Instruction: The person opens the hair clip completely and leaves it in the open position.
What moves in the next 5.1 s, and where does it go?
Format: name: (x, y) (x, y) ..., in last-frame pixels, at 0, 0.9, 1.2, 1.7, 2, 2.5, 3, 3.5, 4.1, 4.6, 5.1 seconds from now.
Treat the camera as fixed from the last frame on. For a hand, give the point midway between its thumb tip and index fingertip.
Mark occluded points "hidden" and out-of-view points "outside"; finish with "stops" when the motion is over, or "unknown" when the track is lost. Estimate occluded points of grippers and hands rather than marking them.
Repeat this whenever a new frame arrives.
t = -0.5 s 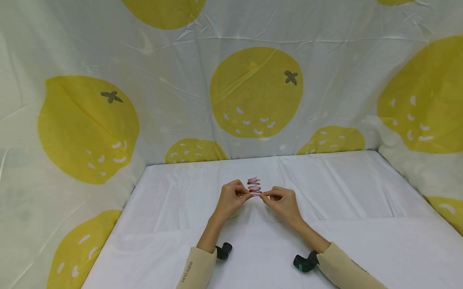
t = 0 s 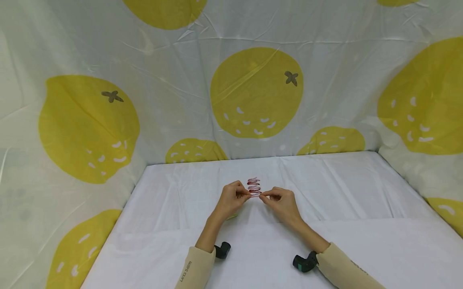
light green hair clip: (232, 216) (232, 216) (232, 216) (231, 220) (238, 219) (246, 207) (248, 200) (250, 197) stops
left hand: (246, 198) (247, 194) (244, 195) (226, 219) (231, 219) (237, 211) (241, 202) stops
right hand: (256, 197) (257, 197) (257, 197) (255, 202) (244, 213) (248, 207) (250, 202) (251, 197) stops

